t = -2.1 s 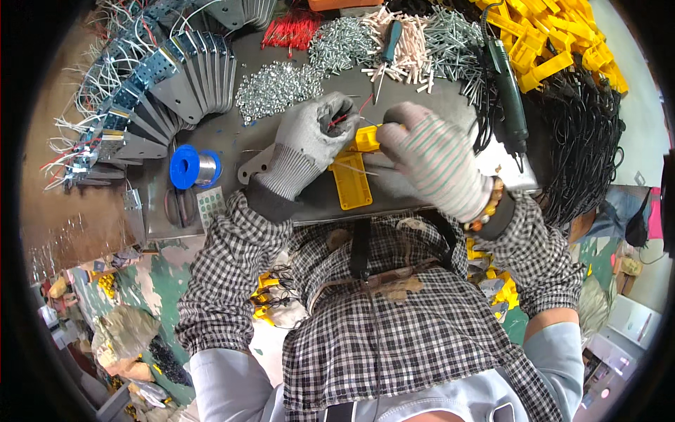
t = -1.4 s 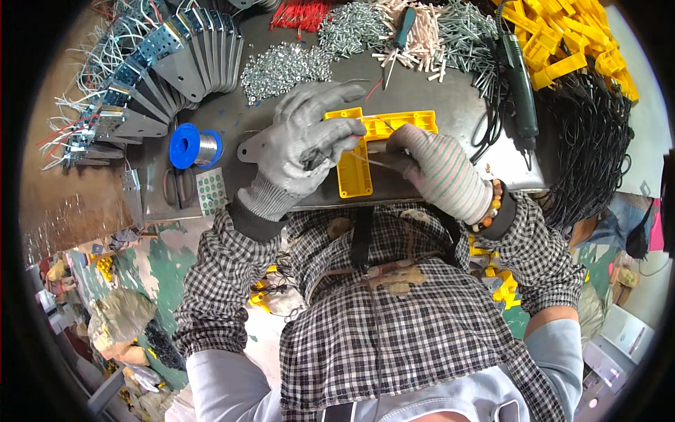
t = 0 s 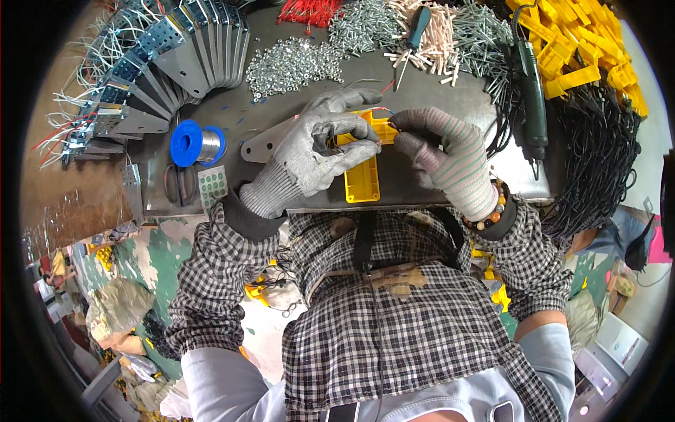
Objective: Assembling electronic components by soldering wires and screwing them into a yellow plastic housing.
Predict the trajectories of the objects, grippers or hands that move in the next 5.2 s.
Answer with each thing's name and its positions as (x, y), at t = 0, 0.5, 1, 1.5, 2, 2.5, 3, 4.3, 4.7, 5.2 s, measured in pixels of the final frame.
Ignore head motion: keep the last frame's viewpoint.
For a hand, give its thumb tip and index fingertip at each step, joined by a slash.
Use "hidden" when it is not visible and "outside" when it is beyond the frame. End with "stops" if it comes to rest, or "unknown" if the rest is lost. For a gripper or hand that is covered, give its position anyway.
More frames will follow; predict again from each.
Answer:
yellow housing half with grey metal plate: (360, 151) (357, 154) (379, 144) stops
black and yellow soldering iron: hidden hidden hidden hidden hidden outside outside (479, 75) (466, 82) (465, 87)
black power cord: (500, 137) (492, 138) (503, 131) (506, 135) (507, 135) (515, 124) (497, 147) stops
strand of solder wire: hidden hidden hidden hidden (257, 130) (350, 87) (365, 123) (378, 139) (384, 144) (390, 156)
left hand: (370, 152)/(371, 141) (366, 159)/(371, 138) (373, 143)/(372, 136) (376, 136)/(378, 129) (387, 133)/(389, 124) (342, 91)/(343, 80) (354, 102)/(357, 89) (370, 121)/(372, 107) (366, 141)/(365, 130) (371, 150)/(372, 138)
right hand: (398, 143)/(396, 130) (384, 160)/(378, 140) (388, 138)/(386, 142) (398, 137)/(396, 136) (404, 131)/(402, 120) (399, 130)/(405, 111) outside (512, 41)/(494, 51) (492, 39)/(477, 53) (489, 44)/(474, 57)

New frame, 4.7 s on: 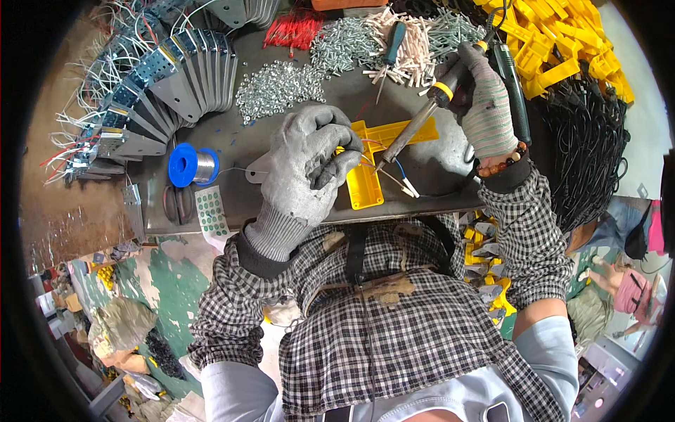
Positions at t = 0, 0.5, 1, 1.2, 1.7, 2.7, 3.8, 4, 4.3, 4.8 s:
yellow housing half with grey metal plate: (361, 158) (361, 158) (361, 158) (347, 155) (344, 144) (347, 183) (353, 189) (353, 188) (355, 190) (350, 179)
black and yellow soldering iron: (441, 93) (440, 97) (446, 93) (464, 18) hidden hidden hidden hidden hidden hidden
teal-handled screwdriver: (394, 49) (394, 49) (394, 49) (394, 49) (394, 49) (394, 49) (410, 36) (417, 94) (389, 116) (394, 74)
black power cord: (470, 158) (470, 158) (470, 158) (470, 158) (470, 158) (487, 145) (480, 150) stops
strand of solder wire: (365, 159) (372, 169) (346, 125) (336, 108) stops
left hand: (349, 157)/(347, 147) (354, 165)/(353, 154) (328, 135)/(323, 90) (340, 186)/(324, 126) (355, 172)/(351, 141) (340, 149)/(340, 132) (334, 158)/(343, 145) (341, 159)/(346, 140) (334, 165)/(338, 140) (327, 100)/(319, 68)
right hand: (466, 48)/(452, 63) (463, 52)/(449, 67) (471, 50)/(455, 66) (500, 9)/(485, 14) (420, 99)/(420, 87) (392, 165)/(389, 157) (414, 11)/(402, 3) (439, 54)/(393, 73) (417, 79)/(363, 101) (351, 122)/(344, 127)

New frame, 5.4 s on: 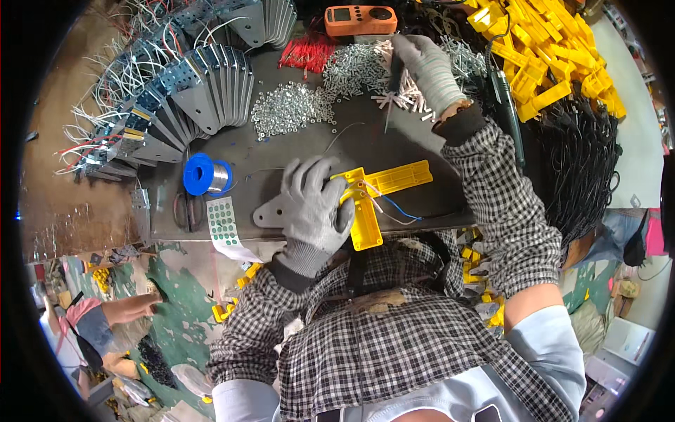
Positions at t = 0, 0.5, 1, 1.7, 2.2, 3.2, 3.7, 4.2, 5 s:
yellow housing half with grey metal plate: (360, 198) (354, 190) (356, 187) (350, 180) (346, 183) (346, 189) (345, 182) (346, 183) (369, 195)
yellow plastic housing cover: hidden hidden hidden hidden hidden hidden (569, 91) (593, 108) (367, 186)
black power cord: (448, 214) (446, 162) (441, 157) (457, 152) stops
left hand: (348, 196)/(339, 182) (344, 190)/(349, 171) (344, 198)/(352, 183) (368, 247)/(359, 206) (360, 254)/(352, 211) (367, 250)/(355, 201) (370, 248)/(360, 201) (373, 248)/(359, 199) (380, 235)/(380, 184)
right hand: (406, 37)/(402, 51) (445, 175)/(436, 155) (426, 172)/(413, 163) (365, 186)/(352, 174) (352, 198)/(341, 184) (513, 59)/(509, 48) (603, 99)/(609, 95) (567, 95)/(564, 75) (390, 179)/(373, 146)

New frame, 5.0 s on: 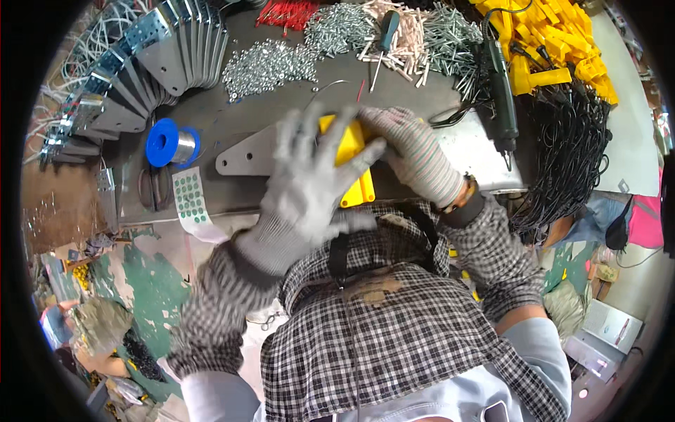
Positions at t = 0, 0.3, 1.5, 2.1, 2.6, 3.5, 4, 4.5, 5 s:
yellow housing half with grey metal plate: (354, 161) (350, 158) (336, 154) stops
yellow plastic housing cover: (351, 151) (348, 148) (336, 148) stops
left hand: (366, 207)/(369, 148) (353, 204)/(364, 152) (330, 78)/(334, 73) (333, 46)/(340, 32) (337, 212)/(335, 199) (343, 215)/(327, 182) (341, 186)/(325, 161) (312, 55)/(314, 46) (353, 83)/(348, 81)
right hand: (378, 144)/(361, 105) (377, 90)/(371, 67) (370, 65)/(368, 56) (379, 98)/(368, 86) (370, 207)/(366, 201) (349, 124)/(323, 117) (363, 78)/(355, 64) (350, 81)/(357, 67) (417, 118)/(419, 105)

